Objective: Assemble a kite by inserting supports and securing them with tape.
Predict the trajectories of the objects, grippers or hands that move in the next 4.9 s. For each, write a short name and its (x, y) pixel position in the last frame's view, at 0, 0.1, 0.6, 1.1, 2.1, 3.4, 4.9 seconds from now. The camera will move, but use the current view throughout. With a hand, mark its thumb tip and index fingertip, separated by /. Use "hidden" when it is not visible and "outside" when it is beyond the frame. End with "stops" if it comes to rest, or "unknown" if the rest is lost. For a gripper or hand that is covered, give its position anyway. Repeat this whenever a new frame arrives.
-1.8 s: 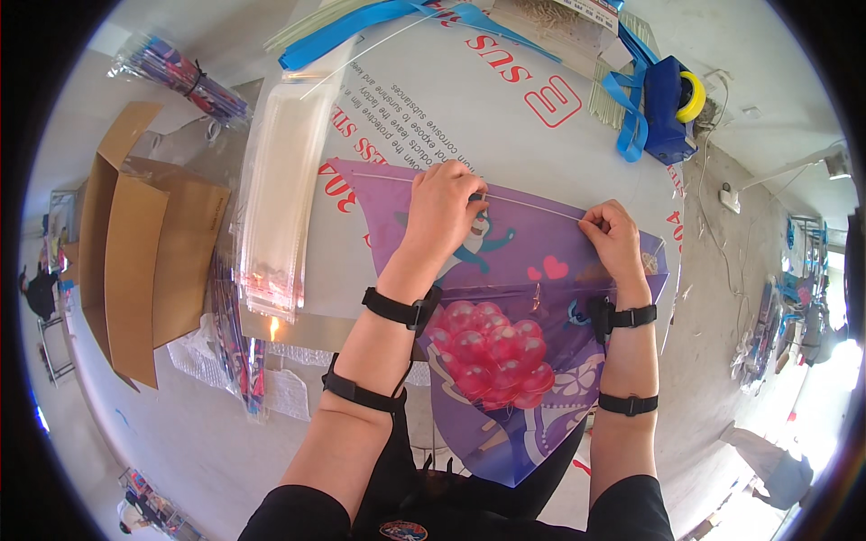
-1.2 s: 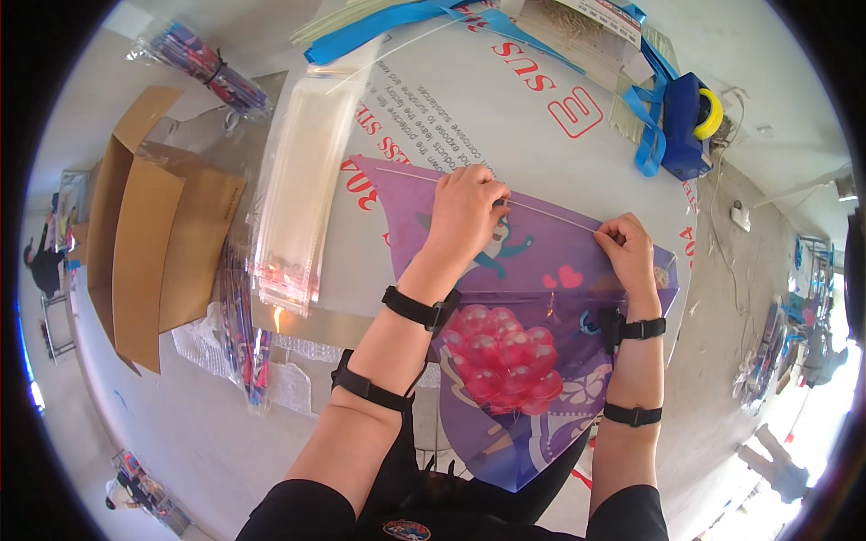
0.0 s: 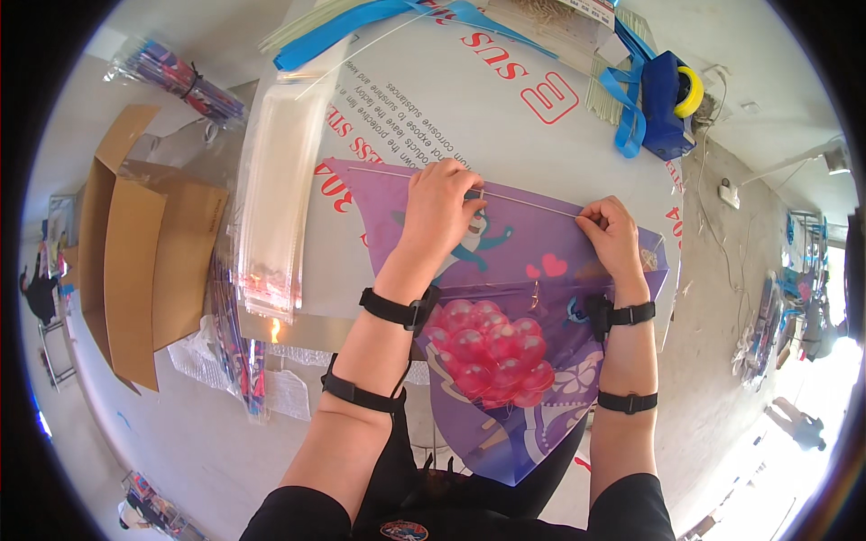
thin white support rod: (495, 193) (494, 193) (497, 196) (494, 194) (500, 197) (497, 186) (524, 203)
left hand: (479, 203)/(475, 187) (476, 202)/(473, 186) (479, 204)/(476, 193) (472, 205)/(470, 192) (473, 204)/(473, 189) (465, 186)/(465, 170) (568, 273)/(565, 260)
right hand: (581, 221)/(586, 217) (580, 222)/(585, 216) (584, 221)/(589, 217) (582, 217)/(586, 213) (591, 222)/(599, 212) (594, 215)/(600, 207) (642, 290)/(641, 296)

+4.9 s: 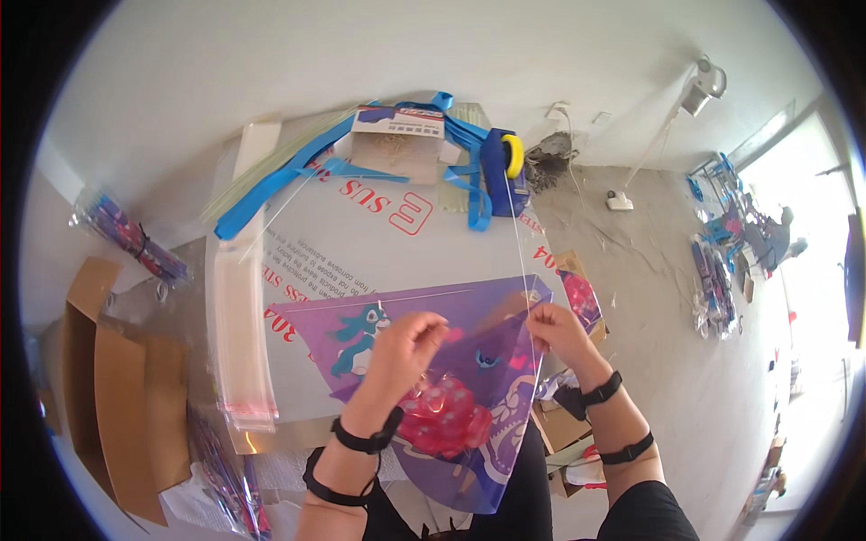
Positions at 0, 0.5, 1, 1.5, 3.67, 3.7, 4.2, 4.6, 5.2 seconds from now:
thin white support rod: (522, 270) (526, 274) (523, 266) (524, 268) (396, 232) stops
long strip of clear tape: hidden hidden hidden (514, 185) (523, 298) (523, 299) (437, 295) (388, 294) (388, 294)
left hand: (444, 331)/(441, 323) (526, 315)/(519, 311) (527, 301)/(526, 308) (527, 303)/(528, 303) (503, 217)/(491, 218) (503, 215)/(493, 215) (306, 243)/(302, 232) (277, 306)/(269, 296) (278, 299)/(280, 296)
right hand: (527, 320)/(530, 325) (526, 322)/(527, 326) (546, 243)/(546, 248) (517, 179)/(515, 185) (550, 385)/(548, 389) (549, 387)/(548, 390) (548, 343)/(545, 337) (499, 293)/(497, 292) (497, 286)/(498, 286)

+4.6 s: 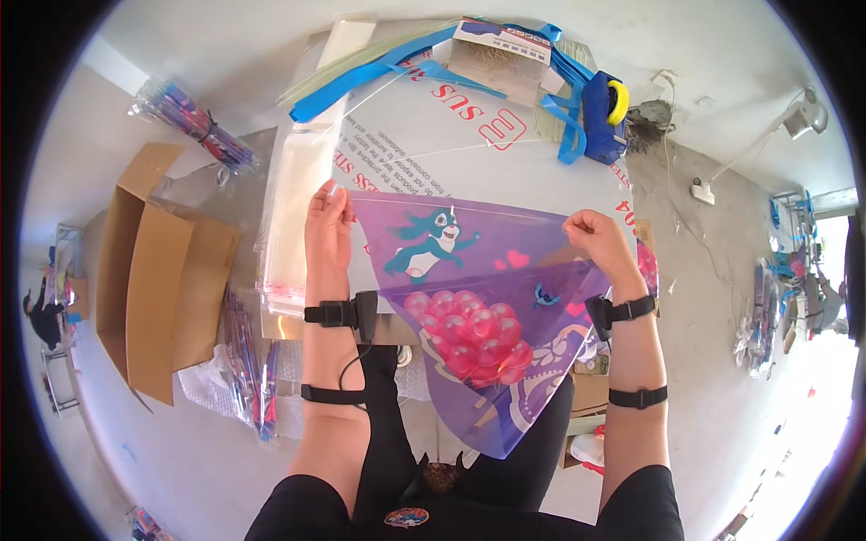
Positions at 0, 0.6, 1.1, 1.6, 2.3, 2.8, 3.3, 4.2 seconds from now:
left hand: (339, 193)/(333, 183) (342, 186)/(345, 185) (336, 187)/(336, 185) (345, 190)/(340, 184) (345, 192)/(341, 192) (346, 197)/(346, 195) stops

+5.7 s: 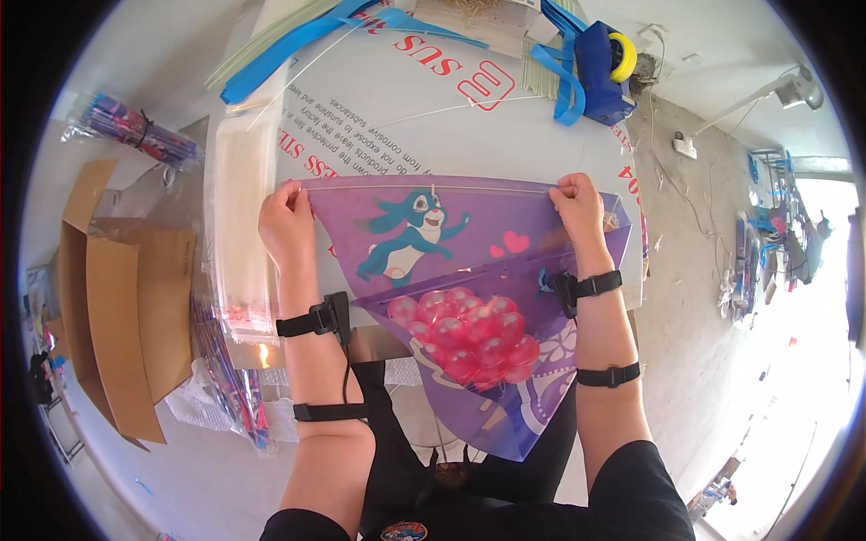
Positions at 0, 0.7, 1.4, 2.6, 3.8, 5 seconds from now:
left hand: (300, 193)/(298, 188) (304, 194)/(298, 188) (310, 190)/(301, 188) (311, 203)/(294, 199) (370, 270)/(357, 245) (373, 270)/(360, 244)
right hand: (550, 193)/(560, 186) (545, 192)/(561, 184) (546, 192)/(563, 184) (542, 187)/(563, 180) (465, 205)/(444, 187) (462, 203)/(441, 187)

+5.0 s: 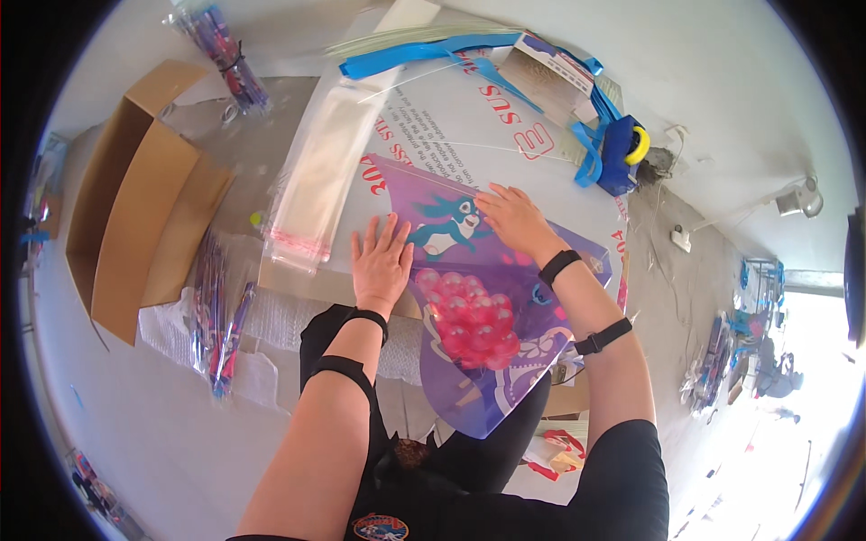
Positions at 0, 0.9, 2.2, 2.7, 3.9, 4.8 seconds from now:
small piece of clear tape: hidden hidden (607, 181) (538, 200) (487, 206) (485, 204)
left hand: (409, 247)/(406, 224) (413, 249)/(411, 226) (392, 251)/(391, 228) (402, 248)/(400, 226) (407, 248)/(405, 225) unknown
right hand: (490, 220)/(479, 203) (396, 174)/(389, 156) (612, 181)/(612, 184) (538, 193)/(535, 192) (487, 201)/(498, 200) (487, 201)/(497, 197)

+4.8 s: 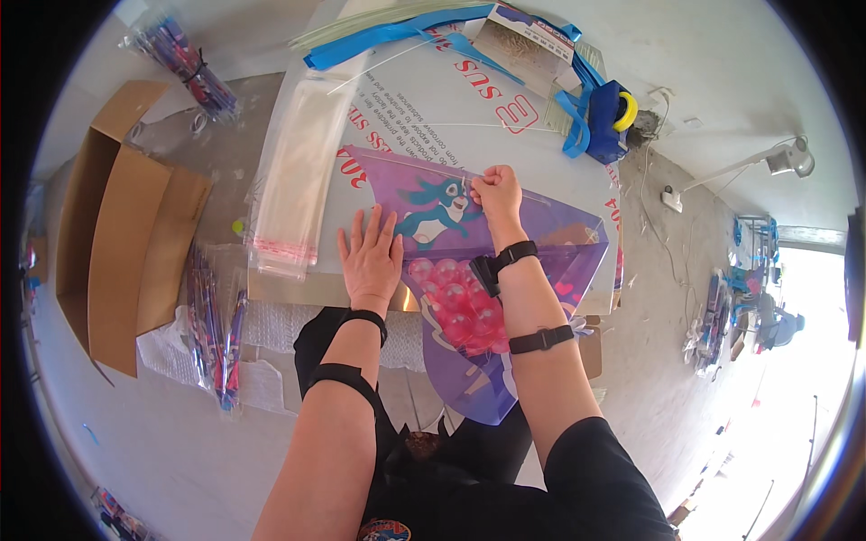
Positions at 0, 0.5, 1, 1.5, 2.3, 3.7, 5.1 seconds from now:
small piece of clear tape: hidden hidden hidden hidden hidden (617, 142) (501, 176)
right hand: (474, 180)/(484, 175) (473, 180)/(484, 175) (475, 179)/(485, 175) (473, 177)/(475, 184) (467, 185)/(488, 189) (619, 140)/(616, 142) (503, 171)/(499, 169)

